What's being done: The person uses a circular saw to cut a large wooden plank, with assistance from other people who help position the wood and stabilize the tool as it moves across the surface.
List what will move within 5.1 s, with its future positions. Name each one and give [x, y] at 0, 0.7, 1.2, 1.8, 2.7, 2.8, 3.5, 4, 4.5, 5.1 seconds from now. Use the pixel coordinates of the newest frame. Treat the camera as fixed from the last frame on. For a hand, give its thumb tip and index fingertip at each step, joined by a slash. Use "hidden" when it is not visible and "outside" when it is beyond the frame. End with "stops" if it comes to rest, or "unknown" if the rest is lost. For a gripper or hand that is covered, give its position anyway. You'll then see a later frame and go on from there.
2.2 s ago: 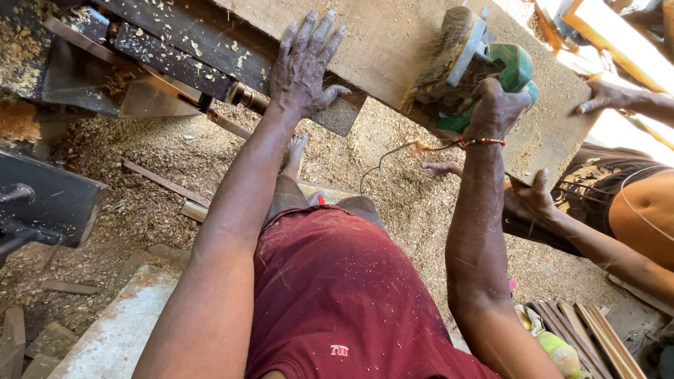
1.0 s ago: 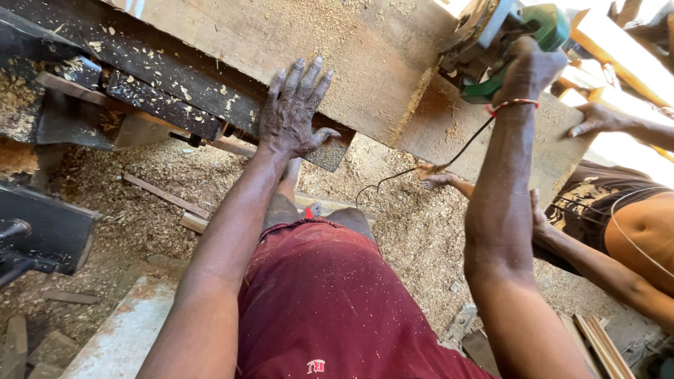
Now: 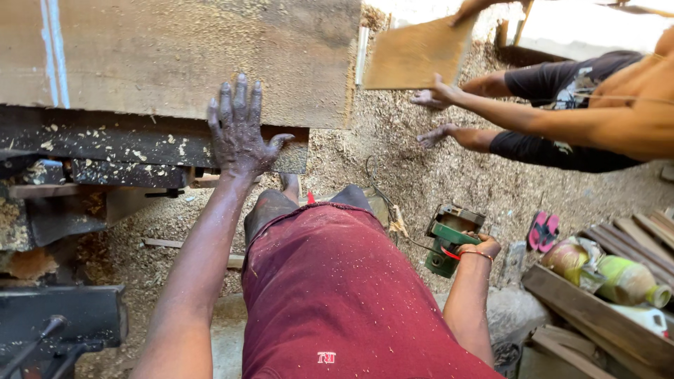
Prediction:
green circular saw: [454, 238] [449, 235] [434, 249] [426, 242] [440, 239] [443, 234] [443, 243] [436, 247] [436, 255] [451, 242]
left hand: [293, 139]/[255, 86] [289, 141]/[249, 88] [280, 145]/[243, 95] [273, 142]/[239, 100] [288, 142]/[266, 101] [290, 146]/[269, 100] [282, 132]/[250, 85] [284, 128]/[251, 80] [277, 127]/[244, 76] [271, 121]/[239, 74]
right hand: [476, 228]/[477, 228] [467, 232]/[471, 231] [439, 253]/[451, 247] [444, 248]/[441, 244] [467, 239]/[463, 239] [469, 237]/[465, 237] [470, 239]/[465, 238] [461, 245]/[458, 245] [461, 254]/[459, 254] [472, 246]/[470, 244]

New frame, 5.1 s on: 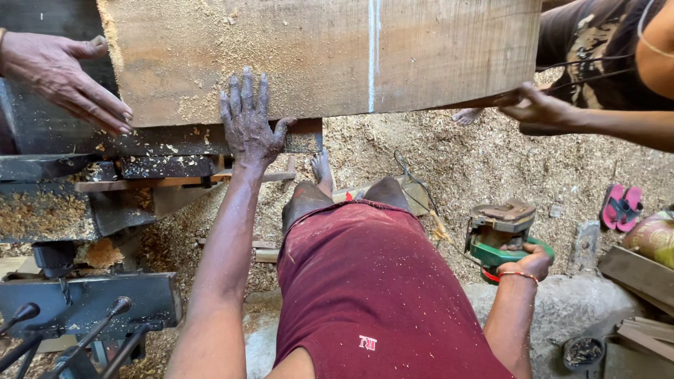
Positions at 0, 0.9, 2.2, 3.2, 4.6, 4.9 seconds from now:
green circular saw: [503, 239] [477, 187] [396, 147] [398, 131] [411, 72] [413, 60]
left hand: [296, 120]/[262, 77] [293, 112]/[257, 69] [290, 107]/[254, 66] [289, 107]/[252, 66] [293, 122]/[257, 77] [297, 127]/[260, 83]
right hand: [529, 244]/[528, 242] [497, 207]/[494, 191] [408, 162]/[410, 153] [408, 146]/[413, 135] [422, 82]/[430, 69] [422, 71]/[430, 56]

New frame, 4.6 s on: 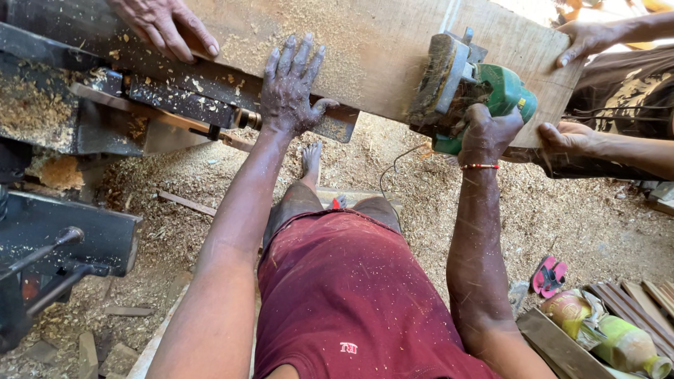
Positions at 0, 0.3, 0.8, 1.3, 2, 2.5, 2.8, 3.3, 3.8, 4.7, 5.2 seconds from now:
green circular saw: [469, 93] [474, 83] [482, 63] [494, 38] [514, 51] [487, 213] [462, 266] [448, 280] [454, 260] [460, 254] [463, 252]
left hand: [339, 103]/[320, 48] [340, 110]/[321, 55] [342, 111]/[324, 55] [341, 115]/[325, 56] [340, 118]/[327, 61] [336, 115]/[319, 58] [339, 117]/[323, 59] [343, 113]/[336, 59] [344, 121]/[342, 66] [334, 111]/[328, 51] [336, 110]/[328, 49]
right hand: [476, 105]/[486, 95] [481, 94]/[491, 84] [494, 74]/[504, 64] [509, 48]/[518, 42] [536, 62]/[543, 55] [516, 216]/[517, 217] [493, 265]/[490, 266] [474, 281]/[472, 281] [473, 275]/[472, 272] [482, 267]/[479, 266] [481, 266]/[478, 266]

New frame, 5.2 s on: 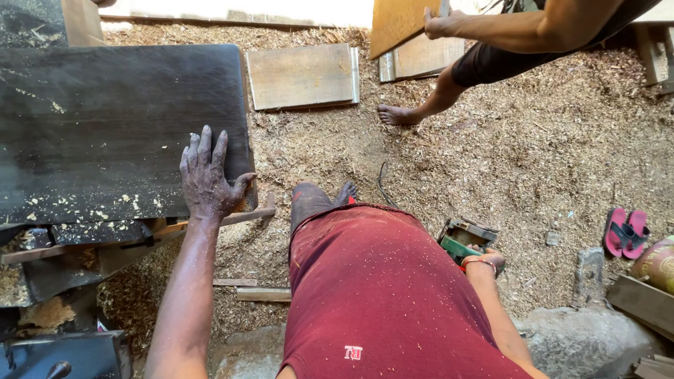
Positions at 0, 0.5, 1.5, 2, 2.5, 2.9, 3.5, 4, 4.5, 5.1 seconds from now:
right hand: [489, 249]/[487, 250] [488, 251]/[486, 253] [489, 248]/[487, 253] [487, 247]/[485, 252] [487, 244]/[486, 251] [487, 243]/[484, 251] [485, 244]/[479, 248] [483, 235]/[478, 241] [490, 146]/[487, 149] outside

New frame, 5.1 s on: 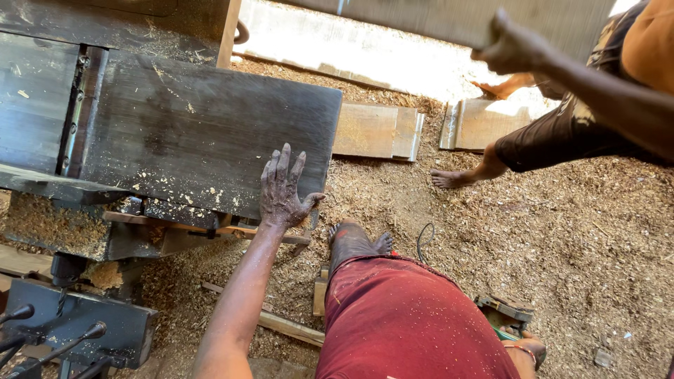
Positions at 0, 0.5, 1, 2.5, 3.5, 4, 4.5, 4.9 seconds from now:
green circular saw: [503, 318] [507, 317] [499, 317] [495, 285] [438, 208] [427, 198] [429, 189] [419, 190]
left hand: [324, 197]/[302, 154] [325, 193]/[292, 153] [328, 192]/[292, 150] [345, 184]/[330, 139] [341, 179]/[317, 129] [343, 173]/[318, 121] [342, 164]/[315, 123] [338, 165]/[315, 121]
right hand: [519, 65]/[513, 63] [485, 179]/[458, 182] [522, 206]/[482, 194] [515, 300]/[518, 296] [447, 227]/[449, 215] [443, 207]/[449, 197] [447, 192]/[452, 187] [435, 194]/[447, 179]

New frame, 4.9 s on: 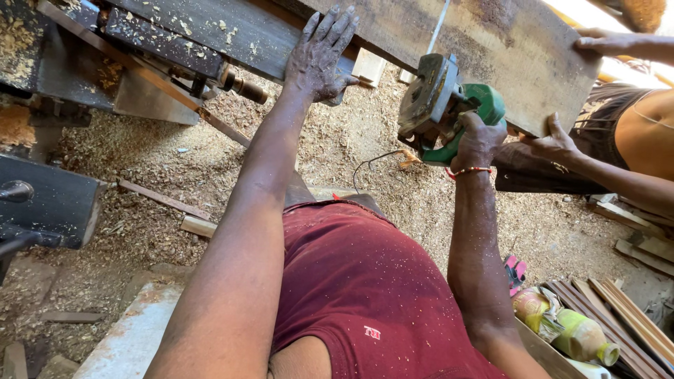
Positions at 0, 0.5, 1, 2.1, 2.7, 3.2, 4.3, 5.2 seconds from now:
green circular saw: [448, 109] [450, 103] [457, 95] [476, 55] [482, 43] [488, 31] [511, 1] [499, 6]
left hand: [354, 79]/[351, 20] [356, 85]/[350, 23] [357, 92]/[350, 27] [359, 96]/[354, 29] [358, 100]/[356, 33] [358, 100]/[355, 31] [360, 106]/[359, 35] [360, 115]/[358, 45]
right hand: [465, 113]/[475, 103] [466, 110]/[475, 102] [471, 102]/[481, 96] [494, 61]/[498, 57] [504, 45]/[511, 37] [507, 38]/[512, 32] [533, 7]/[539, 1] outside

